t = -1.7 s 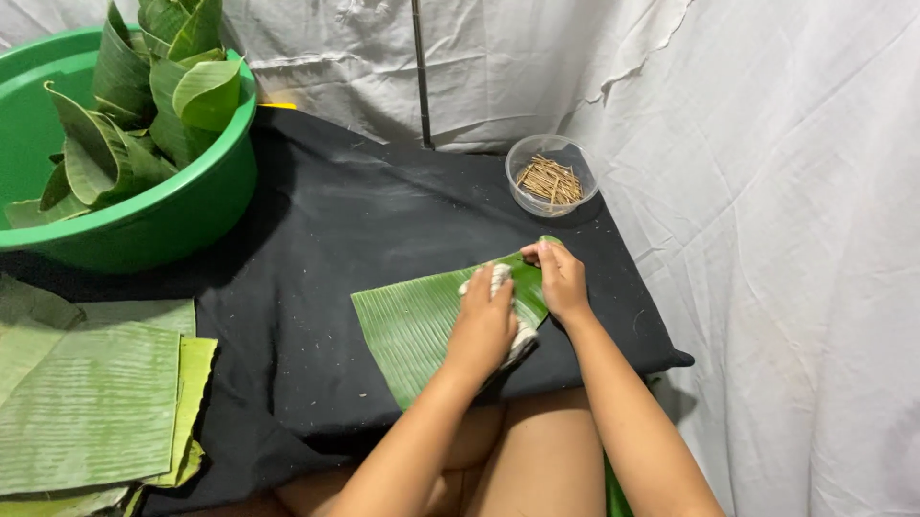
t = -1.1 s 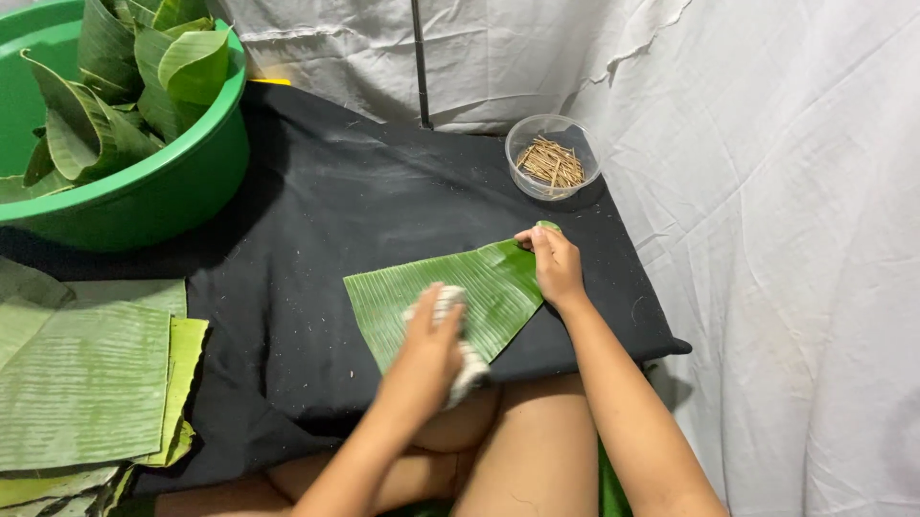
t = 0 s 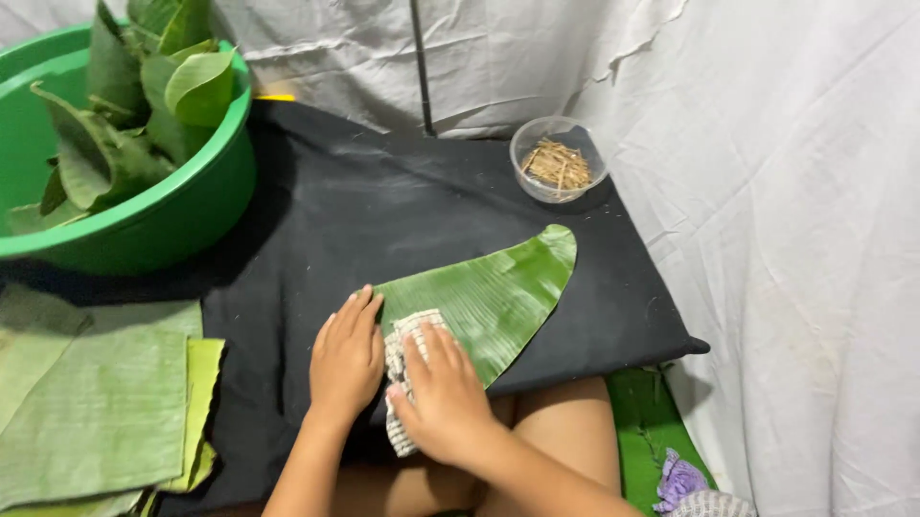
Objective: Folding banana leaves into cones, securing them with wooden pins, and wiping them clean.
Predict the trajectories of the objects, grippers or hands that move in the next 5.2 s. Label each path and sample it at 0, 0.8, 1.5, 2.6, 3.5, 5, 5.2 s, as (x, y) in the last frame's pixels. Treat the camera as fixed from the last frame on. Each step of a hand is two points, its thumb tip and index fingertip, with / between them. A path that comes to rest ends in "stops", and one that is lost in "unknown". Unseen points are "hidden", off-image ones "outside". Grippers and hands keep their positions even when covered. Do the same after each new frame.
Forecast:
glossy green banana leaf piece: (471, 306) (453, 326) (484, 302) (416, 351) (429, 326) (414, 315) (416, 319)
white checked cloth: (411, 373) (528, 272) (630, 271) stops
left hand: (374, 331)/(379, 298) (392, 341)/(379, 312) (409, 346)/(426, 323) (375, 316)/(408, 269) (382, 325)/(404, 272) (392, 304)/(389, 265) (390, 308)/(386, 269)
right hand: (393, 390)/(408, 336) (531, 284)/(515, 249) (505, 343)/(467, 325) (431, 206)/(422, 271) (428, 267)/(426, 262) (432, 257)/(423, 248) (445, 255)/(443, 248)

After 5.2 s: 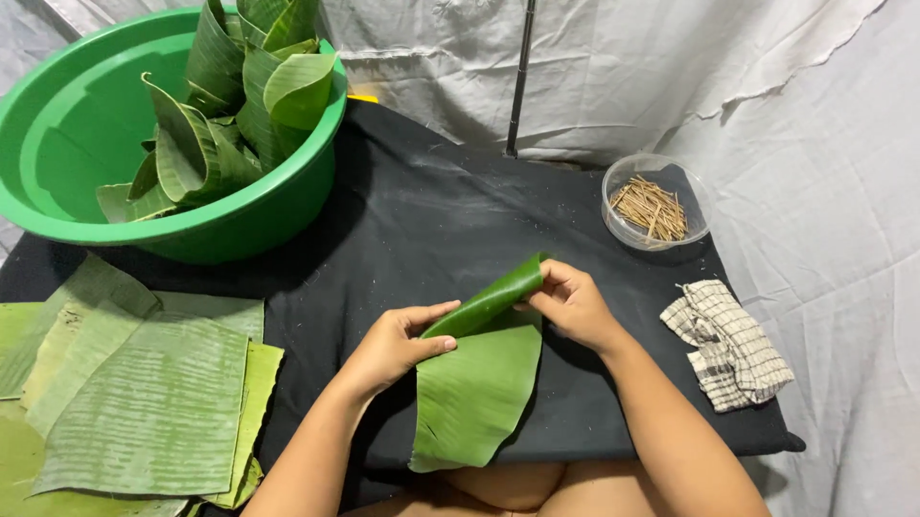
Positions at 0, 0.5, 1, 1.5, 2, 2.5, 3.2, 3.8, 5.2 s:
glossy green banana leaf piece: (482, 359) (491, 319) (492, 296) (482, 296) (487, 305) (508, 317) (497, 334) (489, 324) (477, 348)
left hand: (457, 345)/(457, 300) (436, 319)/(438, 304) (432, 314)/(428, 289) (427, 306)/(421, 294) (431, 312)/(427, 294) (448, 351)/(448, 291) (464, 348)/(469, 316) (444, 323)/(450, 302) (440, 329)/(468, 320)
right hand: (521, 293)/(520, 286) (521, 304)/(518, 289) (518, 302)/(514, 285) (520, 304)/(519, 284) (526, 304)/(522, 287) (546, 279)/(569, 220) (507, 313)/(502, 301) (512, 312)/(507, 300) (515, 335)/(515, 330)

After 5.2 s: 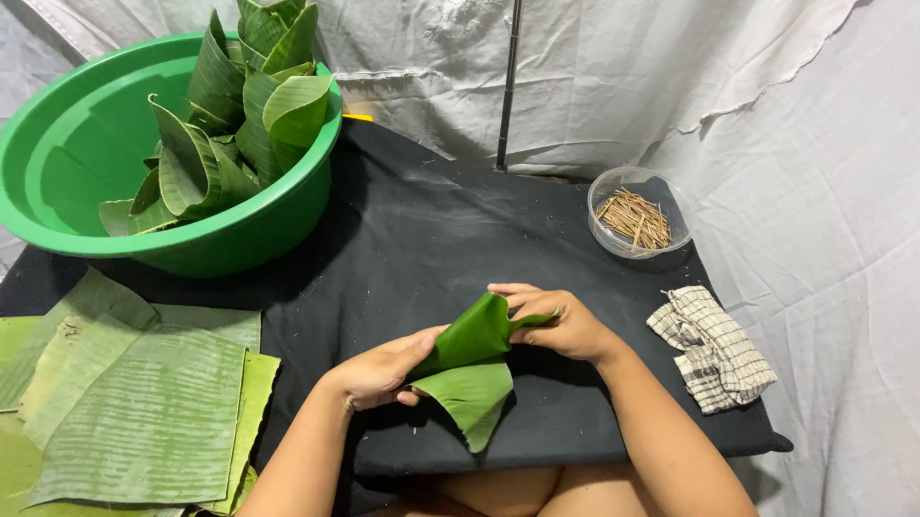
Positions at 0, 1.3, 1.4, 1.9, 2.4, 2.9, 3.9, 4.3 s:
glossy green banana leaf piece: (471, 355) (465, 321) (461, 327) (461, 315) (475, 375) (478, 302) (496, 223) (541, 230)
left hand: (436, 336)/(462, 328) (450, 364)/(450, 307) (451, 372)/(455, 315) (456, 350)/(459, 305) (501, 367)/(499, 314) (495, 305)/(474, 295) (500, 226)/(494, 227) (551, 243)/(548, 242)
right hand: (508, 341)/(508, 336) (494, 343)/(488, 337) (493, 345)/(488, 343) (493, 348)/(500, 301) (506, 338)/(504, 290) (506, 316)/(517, 255) (698, 244)/(702, 239) (629, 220)/(624, 216)

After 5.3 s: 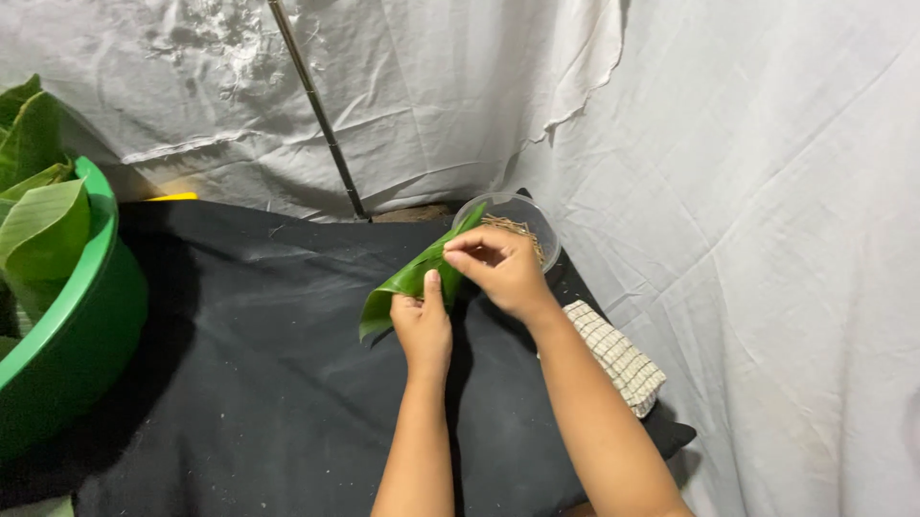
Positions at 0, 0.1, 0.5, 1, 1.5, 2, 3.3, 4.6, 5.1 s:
glossy green banana leaf piece: (420, 276) (419, 274) (422, 271) (419, 271) (414, 272) (416, 270) (427, 268) (422, 278) (356, 263)
thin wooden pin: (444, 256) (434, 264) (438, 266) (439, 265) (440, 262) (439, 266) (452, 265) (425, 274) hidden
left hand: (429, 276)/(429, 271) (434, 277)/(432, 268) (433, 278)/(427, 271) (435, 279)/(427, 269) (430, 272)/(423, 263) (431, 271)/(422, 265) (447, 274)/(441, 268) (389, 275)/(395, 276) (337, 280)/(314, 279)
right hand: (449, 255)/(447, 245) (437, 266)/(438, 256) (441, 264)/(443, 262) (442, 265)/(447, 268) (445, 264)/(440, 258) (452, 265)/(442, 266) (458, 252)/(476, 240) (480, 242)/(489, 230) (431, 298)/(443, 283)

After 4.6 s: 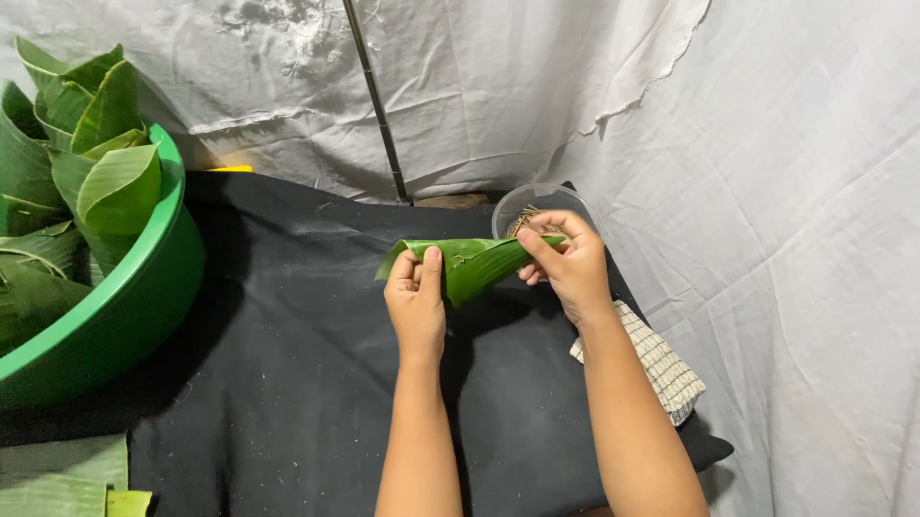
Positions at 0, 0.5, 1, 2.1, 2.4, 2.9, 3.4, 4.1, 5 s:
glossy green banana leaf piece: (463, 264) (401, 243) (379, 251) (397, 245) (400, 250) (393, 267) (391, 251) (394, 244) (423, 252)
left hand: (431, 258)/(436, 260) (381, 258)/(359, 256) (379, 258)/(397, 233) (402, 252)/(400, 240) (403, 258)/(412, 239) (400, 255)/(402, 244) (404, 247)/(400, 230) (411, 250)/(354, 260) (416, 250)/(417, 253)
right hand: (524, 232)/(534, 221) (471, 283)/(484, 270) (450, 287)/(453, 268) (494, 249)/(490, 238) (459, 275)/(459, 238) (440, 296)/(435, 278) (457, 283)/(458, 258) (467, 275)/(457, 252) (495, 255)/(478, 253)

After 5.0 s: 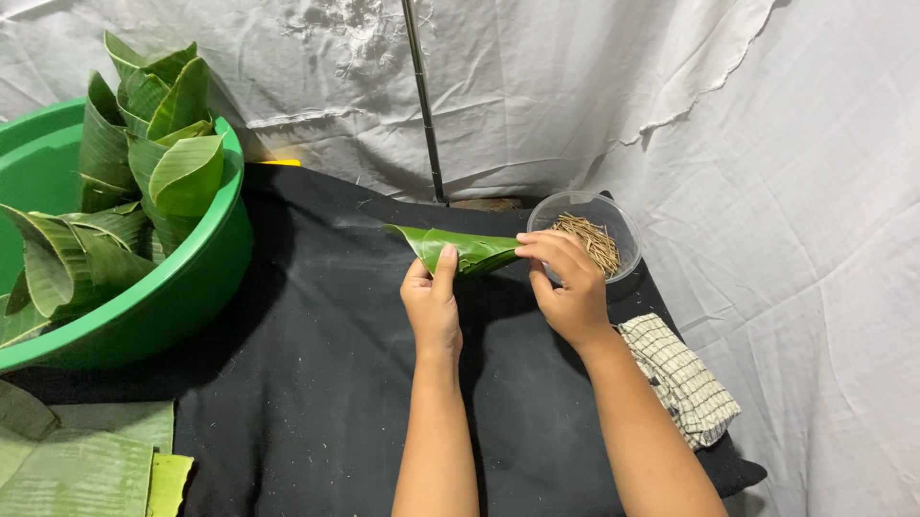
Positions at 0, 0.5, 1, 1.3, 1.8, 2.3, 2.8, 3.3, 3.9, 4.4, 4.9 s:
glossy green banana leaf piece: (460, 250) (473, 241) (463, 242) (464, 239) (437, 245) (495, 235) (504, 248) (488, 275) (469, 265) (456, 265) (467, 268)
left hand: (453, 248)/(454, 250) (464, 249)/(452, 252) (458, 243)/(448, 238) (449, 244)/(411, 238) (468, 244)/(414, 247) (497, 312)/(445, 222) (446, 252)/(468, 271) (466, 253)/(462, 240) (443, 261)/(427, 243) (447, 244)/(433, 237) (470, 247)/(435, 231)
right hand: (532, 257)/(515, 253) (523, 259)/(529, 237) (511, 269)/(521, 239) (513, 263)/(521, 240) (499, 277)/(494, 265) (591, 260)/(525, 210) (619, 250)/(527, 256) (513, 310)/(505, 318) (530, 254)/(513, 241) (498, 280)/(487, 279) (503, 268)/(498, 273)

